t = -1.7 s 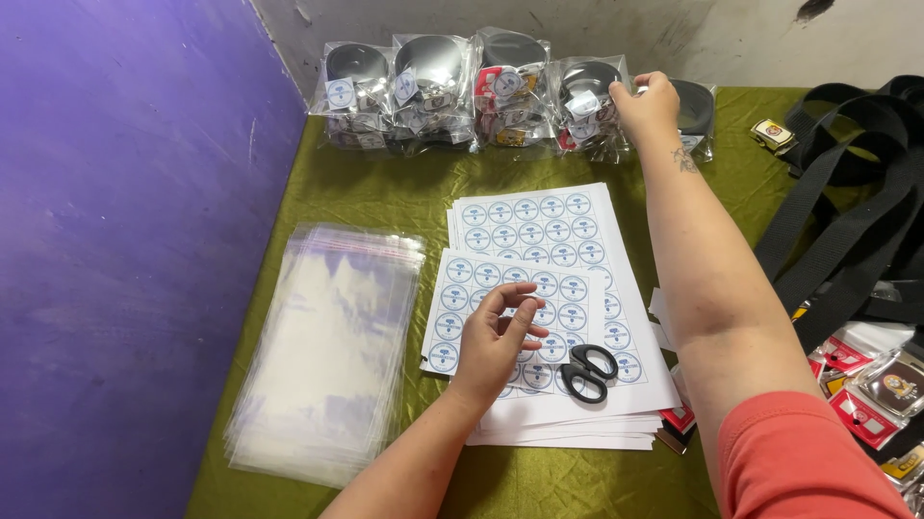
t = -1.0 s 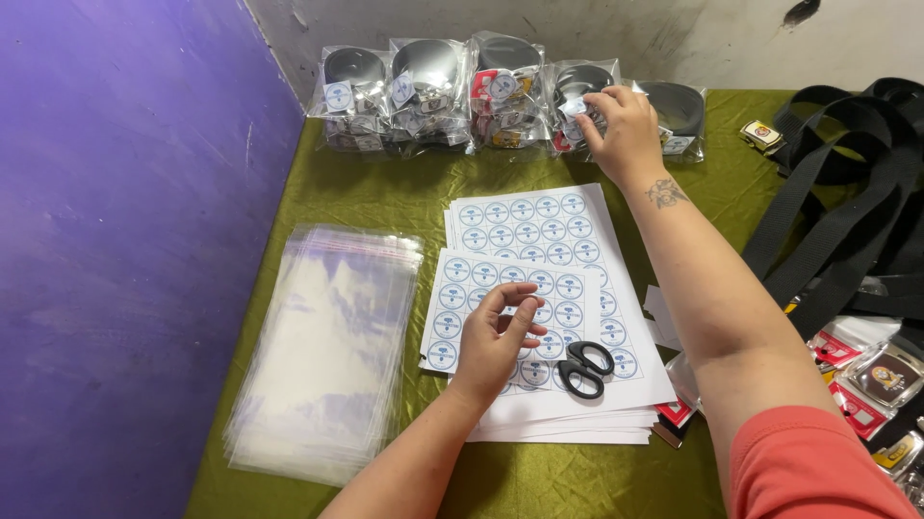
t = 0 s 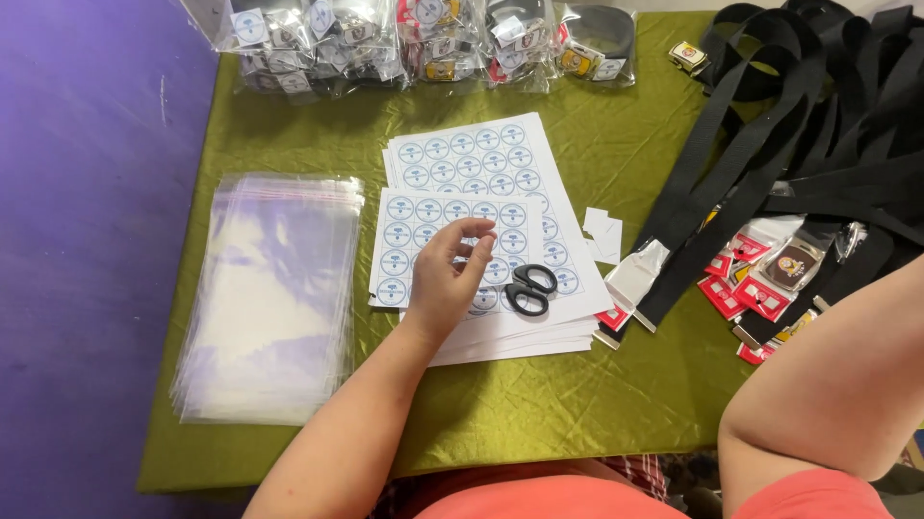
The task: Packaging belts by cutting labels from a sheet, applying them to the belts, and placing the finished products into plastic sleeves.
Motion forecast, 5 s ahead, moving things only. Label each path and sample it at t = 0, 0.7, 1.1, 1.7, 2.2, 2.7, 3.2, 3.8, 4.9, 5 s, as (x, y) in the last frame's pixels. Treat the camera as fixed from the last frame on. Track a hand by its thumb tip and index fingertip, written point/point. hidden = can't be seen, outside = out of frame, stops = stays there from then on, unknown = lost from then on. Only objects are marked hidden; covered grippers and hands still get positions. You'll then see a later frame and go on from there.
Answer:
black belt with yellow buckle and red tag: (686, 180) (687, 183) (750, 142) (798, 94) (564, 95) (491, 126) (492, 132) (487, 174) (530, 205) (527, 204)
left hand: (490, 238)/(489, 226) (496, 253)/(502, 243) (504, 258)/(510, 249) (513, 262)/(511, 236) (519, 265)/(504, 234) (486, 240)/(477, 219) (466, 232)/(449, 194) (494, 252)/(499, 221) (501, 251)/(508, 217) (501, 247)/(504, 217)
right hand: outside/(917, 54) (697, 160)/(680, 155) (803, 89)/(831, 71) (900, 43)/outside (512, 235)/(522, 206) (592, 212)/(584, 178) (537, 225)/(526, 218) (543, 283)/(525, 294) (547, 218)/(539, 207) (543, 212)/(530, 196)

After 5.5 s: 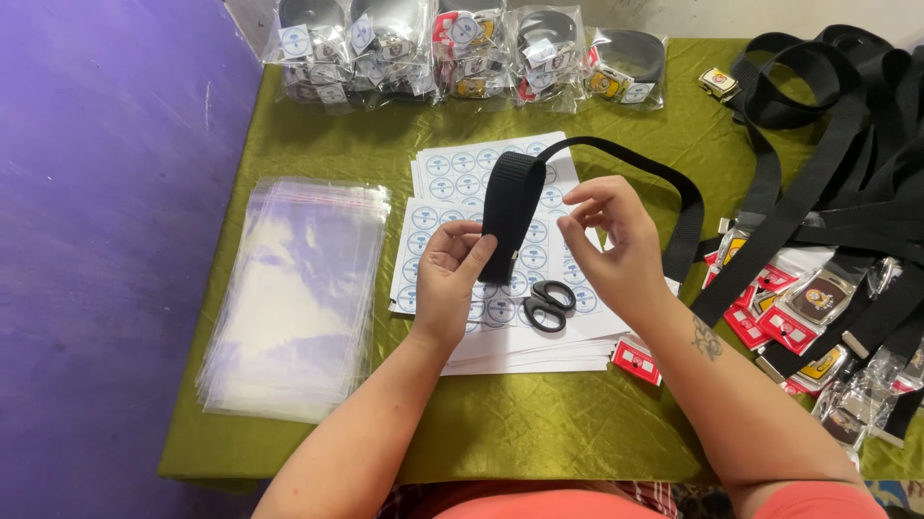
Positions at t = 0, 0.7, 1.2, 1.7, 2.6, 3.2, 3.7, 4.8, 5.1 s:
black belt with yellow buckle and red tag: (514, 202) (518, 217) (525, 220) (520, 226) (521, 226) (512, 236) (513, 241) (487, 228) (469, 220)
left hand: (488, 239)/(486, 228) (505, 247)/(507, 232) (516, 253)/(514, 230) (521, 256)/(516, 246) (508, 250)/(508, 242) (504, 245)/(502, 243) (511, 254)/(506, 253) (464, 222)/(490, 221) (431, 218)/(461, 221)
right hand: (563, 218)/(573, 198) (528, 246)/(530, 243) (532, 235)/(527, 222) (543, 230)/(544, 209) (549, 221)/(539, 217) (620, 206)/(624, 173) (657, 184)/(652, 177) (533, 305)/(524, 248) (525, 318)/(515, 285)

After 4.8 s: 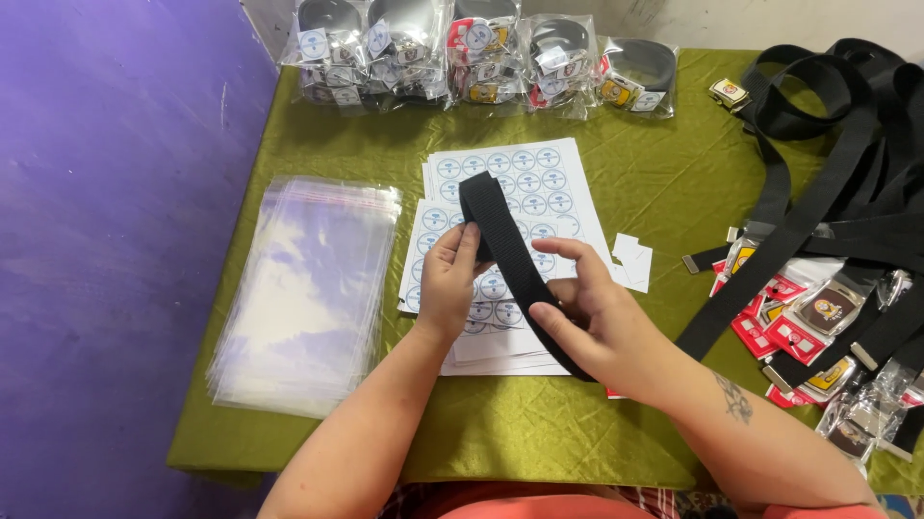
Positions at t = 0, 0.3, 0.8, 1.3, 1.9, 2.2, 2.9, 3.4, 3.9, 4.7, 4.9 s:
black belt with yellow buckle and red tag: (498, 231) (480, 222) (529, 260) (556, 288) (557, 267) (560, 265) (518, 261) (529, 253) (520, 239) (594, 192) (595, 194)
left hand: (475, 224)/(500, 224) (442, 219)/(472, 223) (477, 245)/(488, 269) (516, 276)/(519, 306) (514, 253)/(532, 273) (515, 253)/(531, 276) (473, 233)/(520, 241) (523, 261)/(541, 242) (528, 281)/(529, 261) (440, 240)/(413, 202) (402, 239)/(373, 209)
right hand: (542, 307)/(535, 251) (532, 320)/(524, 288) (627, 278)/(616, 263) (637, 250)/(608, 229) (631, 199)/(618, 181) (627, 177)/(628, 156) (531, 301)/(526, 293) (607, 214)/(574, 193) (556, 251)/(548, 209) (610, 218)/(609, 207) (605, 228)/(607, 206)

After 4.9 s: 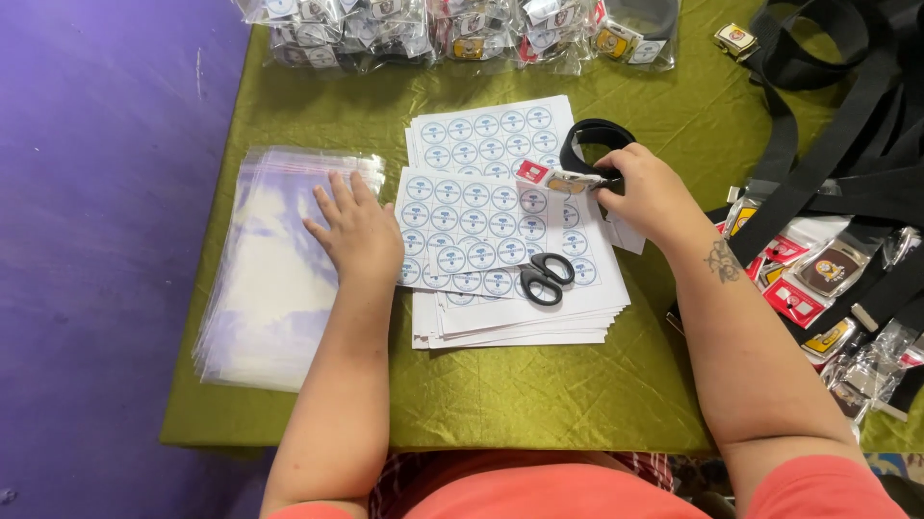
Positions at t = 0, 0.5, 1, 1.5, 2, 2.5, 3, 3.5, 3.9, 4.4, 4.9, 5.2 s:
black belt with yellow buckle and red tag: (589, 156) (605, 142) (606, 145) (606, 146) (607, 145) (520, 210) (502, 229) (498, 239) (503, 232) (593, 146) (577, 164) (571, 176)
clear plastic sleeve: (286, 268) (296, 263) (309, 247) (441, 204) (446, 200) (437, 196) (437, 196) (437, 196) (437, 196) (440, 196) (432, 184) (432, 185)
left hand: (388, 210)/(356, 179) (372, 207)/(367, 202) (362, 181)/(363, 172) (506, 255)/(503, 250) (507, 246)/(522, 234) (493, 209)/(503, 196) (475, 207)/(503, 207) (469, 207)/(493, 203) (469, 199)/(501, 194) (522, 258)/(504, 237) (465, 225)/(473, 201) (478, 217)/(470, 213)
right hand: (600, 192)/(602, 168) (592, 174)/(605, 163) (590, 183)/(605, 172) (592, 185)/(603, 172) (593, 181)/(605, 173) (515, 212)/(522, 223) (491, 284)/(509, 189) (480, 295)/(496, 198) (495, 280)/(507, 187) (570, 207)/(617, 108) (554, 223)/(588, 122) (553, 233)/(576, 134)

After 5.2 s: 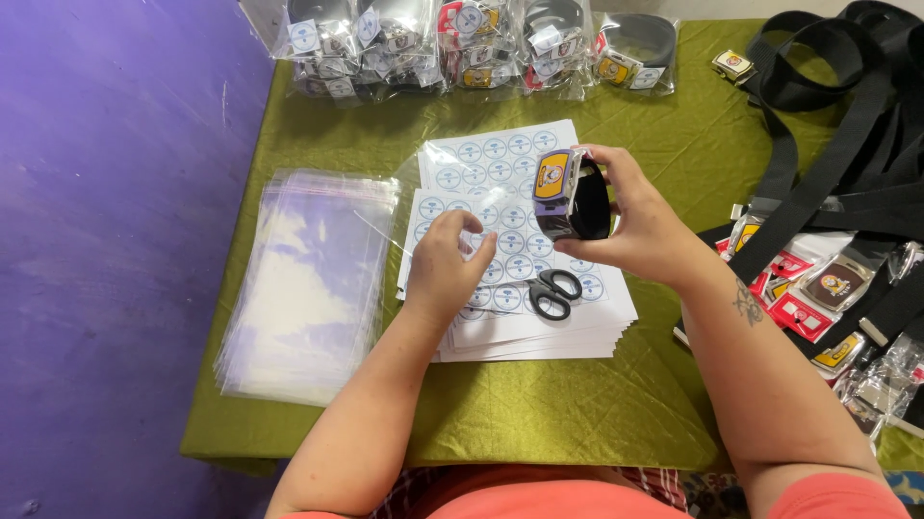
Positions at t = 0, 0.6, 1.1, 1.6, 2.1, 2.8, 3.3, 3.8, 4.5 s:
black belt with yellow buckle and red tag: (572, 195) (572, 199) (561, 218) (512, 276) (516, 257) (528, 249) (536, 233) (530, 213) (518, 221)
clear plastic sleeve: (440, 205) (443, 203) (449, 194) (468, 196) (486, 193) (475, 179) (473, 160) (451, 155) (446, 157)
left hand: (484, 235)/(477, 230) (481, 253)/(489, 239) (461, 236)/(470, 185) (471, 233)/(471, 186) (474, 231)/(488, 203) (502, 237)/(511, 210) (510, 245)/(522, 220) (505, 240)/(511, 216) (512, 236)/(491, 189)
right hand: (556, 249)/(576, 155) (560, 253)/(575, 159) (555, 273)/(557, 178) (522, 321)/(494, 238) (521, 300)/(503, 219) (516, 291)/(516, 213) (513, 270)/(535, 201) (518, 253)/(539, 172) (504, 260)/(531, 178)

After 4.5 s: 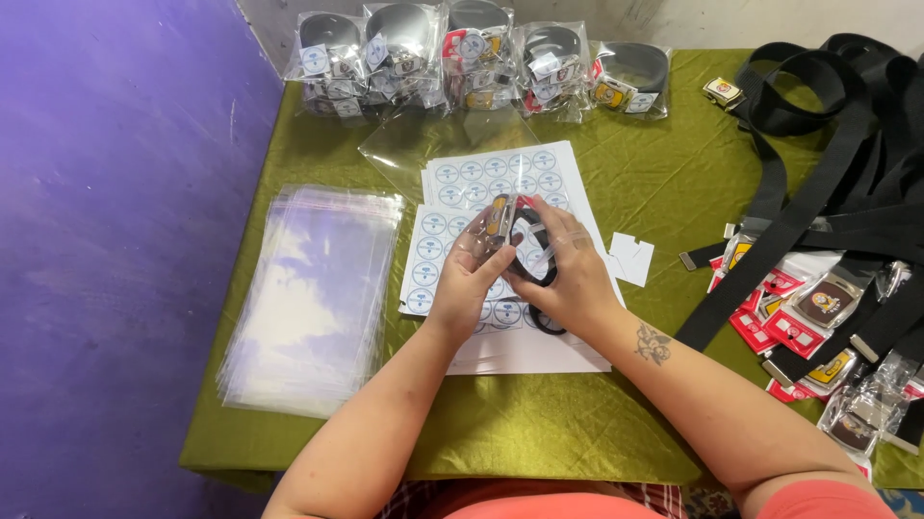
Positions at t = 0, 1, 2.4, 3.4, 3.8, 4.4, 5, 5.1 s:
black belt with yellow buckle and red tag: (520, 238) (496, 227) (478, 234) (494, 227) (512, 234) (495, 236) stops
clear plastic sleeve: (450, 176) (435, 180) (402, 207) (447, 201) (490, 228) (481, 248) stops
left hand: (514, 251)/(493, 207) (489, 233)/(480, 214) (472, 243)/(481, 215) (504, 255)/(522, 259) (522, 259)/(547, 309) (500, 243)/(500, 213) (556, 289)/(561, 253) (561, 291)/(565, 255)
right hand: (506, 275)/(533, 197) (512, 267)/(525, 215) (515, 276)/(517, 256) (511, 275)/(505, 259) (521, 259)/(518, 247) (505, 281)/(502, 274) (506, 280)/(507, 268) (503, 277)/(506, 264)

